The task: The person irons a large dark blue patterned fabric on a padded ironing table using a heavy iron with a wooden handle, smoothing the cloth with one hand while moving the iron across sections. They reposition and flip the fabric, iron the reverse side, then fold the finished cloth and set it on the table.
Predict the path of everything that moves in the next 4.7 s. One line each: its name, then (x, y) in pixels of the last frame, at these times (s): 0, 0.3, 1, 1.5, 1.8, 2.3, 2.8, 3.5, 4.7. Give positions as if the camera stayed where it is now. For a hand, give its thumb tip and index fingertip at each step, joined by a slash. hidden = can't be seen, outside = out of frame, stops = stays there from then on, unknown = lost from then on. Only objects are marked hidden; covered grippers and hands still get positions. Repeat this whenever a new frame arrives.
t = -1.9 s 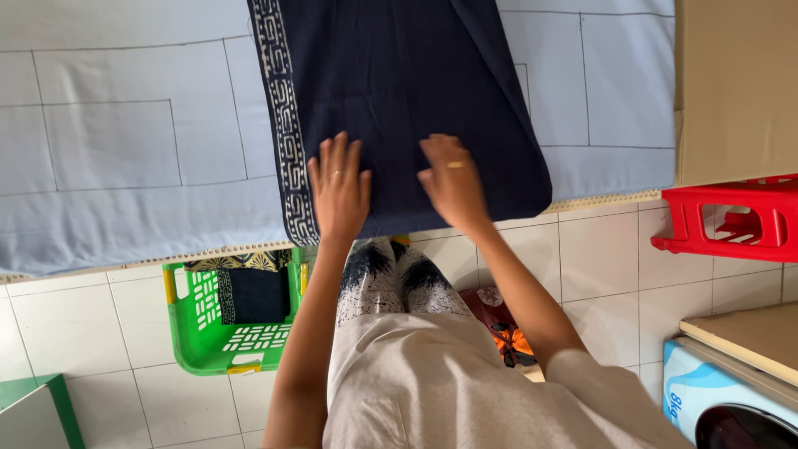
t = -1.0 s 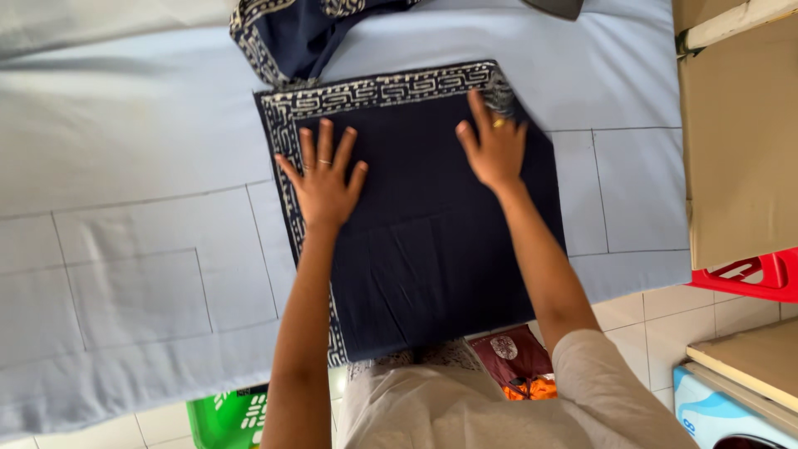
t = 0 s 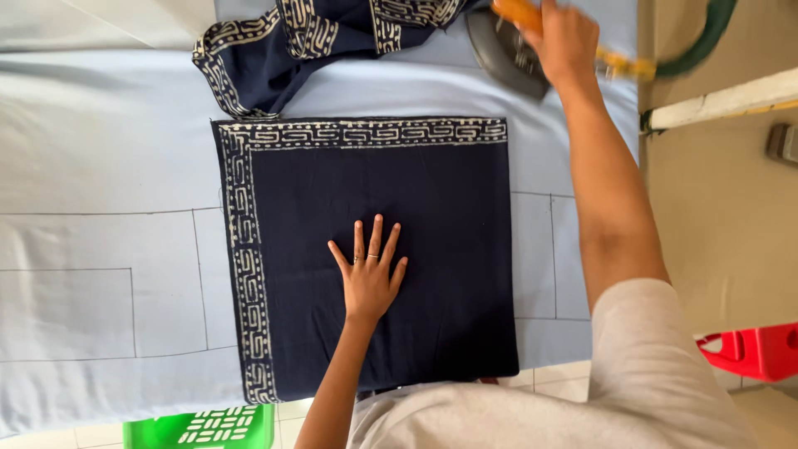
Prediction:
heavy iron with wooden handle: (517, 47) (551, 115) (369, 312) (237, 323) (356, 337) (516, 303) (319, 285) (285, 166) (385, 138)
left hand: (406, 256)/(397, 223) (404, 257)/(396, 223) (246, 318)/(246, 291) (158, 391)/(135, 380) (242, 355)/(226, 337) (308, 322)/(276, 304) (289, 330)/(260, 319) (293, 327)/(264, 314) (332, 267)/(314, 239)
right hand: (522, 28)/(544, 13) (554, 84)/(572, 84) (368, 328)/(371, 306) (233, 333)/(236, 317) (354, 339)/(354, 311) (517, 302)/(527, 281) (319, 285)/(311, 267) (278, 143)/(286, 135) (387, 120)/(393, 113)

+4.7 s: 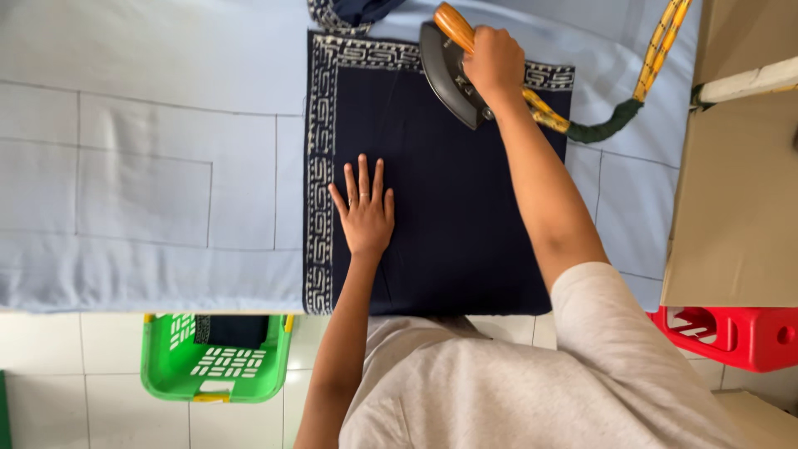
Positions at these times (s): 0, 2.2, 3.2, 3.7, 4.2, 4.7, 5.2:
heavy iron with wooden handle: (459, 72) (605, 95) (608, 102) stops
left hand: (389, 192)/(378, 162) (357, 248)/(331, 226) (297, 286)/(289, 287) (287, 245)/(283, 258) (306, 101)/(300, 107) (309, 95)/(299, 104) (303, 83)/(297, 93)
right hand: (466, 53)/(473, 47) (623, 88)/(676, 64) (537, 280)/(542, 288) (581, 245)/(584, 254) (582, 127)/(580, 131) (563, 112)/(561, 117) (560, 99)/(565, 102)

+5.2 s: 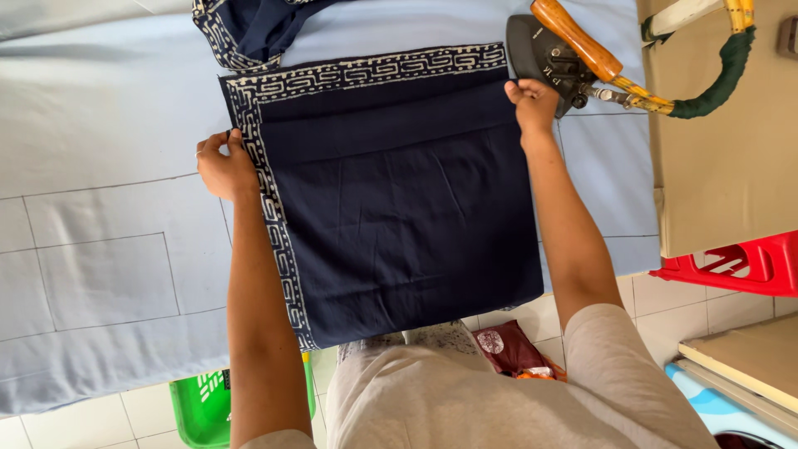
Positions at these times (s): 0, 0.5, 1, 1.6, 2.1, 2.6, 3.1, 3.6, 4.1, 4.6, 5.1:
heavy iron with wooden handle: (552, 59) (552, 59) (552, 59) (552, 59) (552, 59) (552, 59) (552, 59) (552, 59) (548, 58) (575, 87) (437, 192)
left hand: (236, 127)/(235, 138) (277, 234)/(258, 251) (281, 285)/(275, 297) (296, 263)/(260, 261) (303, 172)/(278, 149) (276, 205)/(262, 211) (267, 207)/(250, 211) (344, 161)/(325, 128) (309, 184)/(283, 157) (419, 183)/(409, 154) (311, 231)/(289, 208)
right hand: (502, 73)/(508, 74) (517, 175)/(532, 174) (524, 221)/(532, 225) (520, 223)/(530, 212) (426, 151)/(424, 121) (287, 128)/(285, 112) (283, 127)/(283, 101) (437, 141)/(443, 106) (549, 41)/(569, 8) (590, 72)/(600, 65) (436, 205)/(429, 181)

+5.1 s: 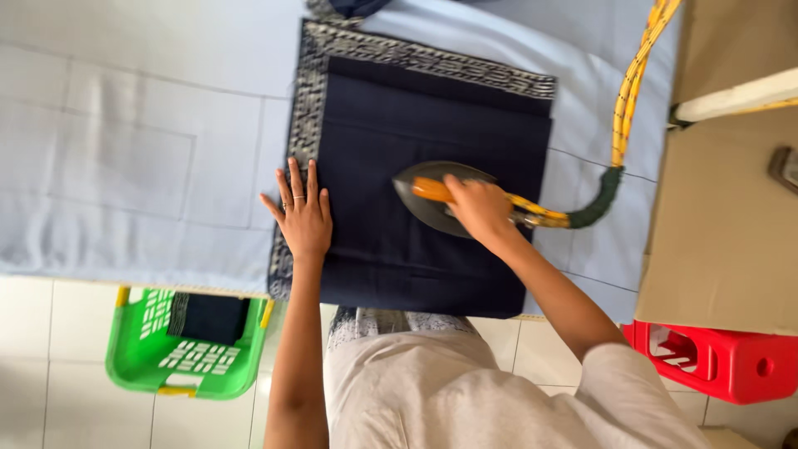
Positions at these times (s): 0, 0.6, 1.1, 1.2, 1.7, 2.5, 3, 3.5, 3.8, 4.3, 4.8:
heavy iron with wooden handle: (449, 197) (328, 87) (393, 182) (393, 168) (495, 142) (406, 194) (305, 194) (492, 242) (515, 252) (348, 242) (370, 246)
left hand: (325, 190)/(313, 162) (304, 206)/(286, 179) (335, 130)/(339, 90) (341, 123)/(342, 85) (342, 121)/(332, 89) (284, 176)/(279, 142) (217, 212)/(196, 193) (328, 206)/(314, 179) (301, 223)/(285, 197) (223, 243)/(211, 223) (255, 224)/(220, 203)
right hand: (448, 203)/(450, 179) (319, 58)/(324, 35) (408, 169)/(412, 147) (410, 154)/(416, 132) (521, 127)/(528, 121) (403, 196)/(407, 170) (304, 200)/(293, 177) (501, 241)/(505, 215) (520, 256)/(521, 231) (346, 244)/(335, 229) (371, 242)/(374, 226)

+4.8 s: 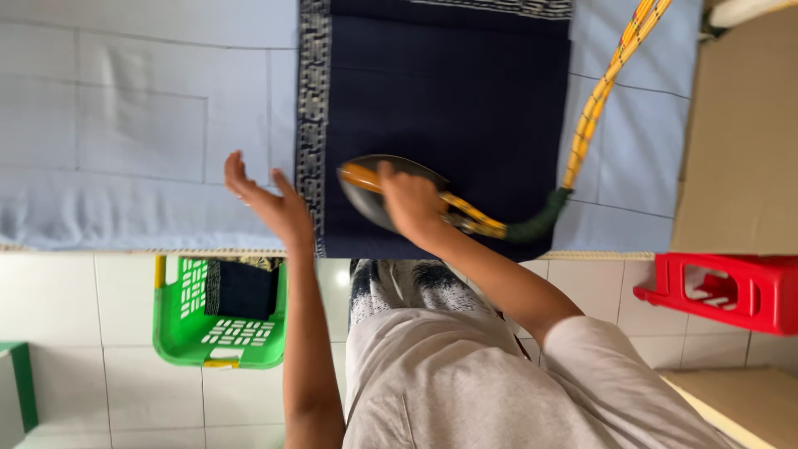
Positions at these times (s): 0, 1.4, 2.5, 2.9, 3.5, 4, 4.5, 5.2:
dark blue cloth with white patterned border: (434, 118) (425, 119) (438, 127) (430, 98) (426, 85) (426, 86) (423, 87) (429, 78)
heavy iron with wooden handle: (390, 193) (618, 104) stops
left hand: (276, 174)/(240, 154) (305, 214)/(281, 207) (274, 209)/(268, 212) (273, 101)/(268, 103) (292, 79)/(289, 82) (299, 91)/(293, 81) (295, 83)/(283, 86) (419, 127)/(416, 91)
right hand: (391, 188)/(393, 173) (567, 161)/(592, 141) (568, 204)/(574, 188) (582, 123)/(588, 115) (550, 108)/(563, 88) (550, 108)/(560, 90) (552, 130)/(558, 133) (443, 119)/(450, 84)

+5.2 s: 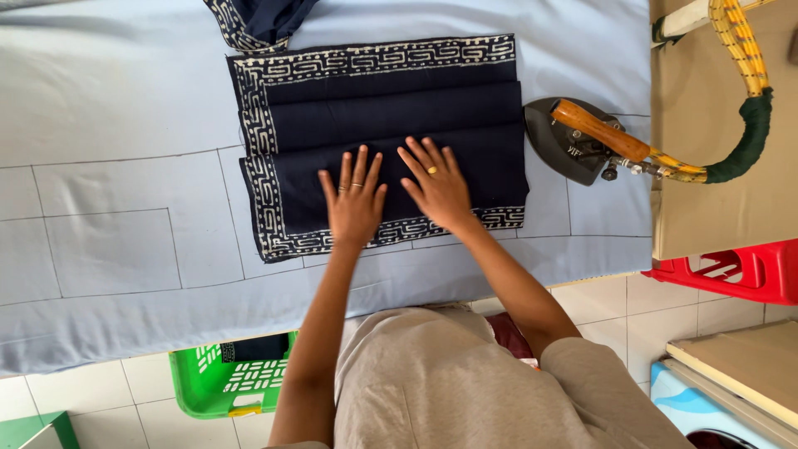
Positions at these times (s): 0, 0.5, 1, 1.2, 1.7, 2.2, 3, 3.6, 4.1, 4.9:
heavy iron with wooden handle: (577, 137) (577, 137) (572, 166) (570, 175) (349, 221) (292, 185) (513, 177) (516, 207) (557, 87) (569, 38)
left hand: (384, 186)/(374, 154) (265, 202)/(233, 197) (279, 232)/(250, 228) (279, 238)/(252, 234) (236, 266)/(207, 262) (234, 261)/(207, 253) (364, 178)/(346, 151) (363, 179)/(345, 151) (364, 180)/(345, 152) (274, 226)/(262, 237)
right hand: (405, 179)/(405, 145) (537, 138)/(549, 118) (578, 145)/(597, 140) (580, 160)/(586, 150) (336, 242)/(337, 217) (267, 185)/(275, 163) (516, 157)/(545, 147) (517, 190)/(542, 178) (563, 62)/(592, 48) (506, 163)/(535, 150)

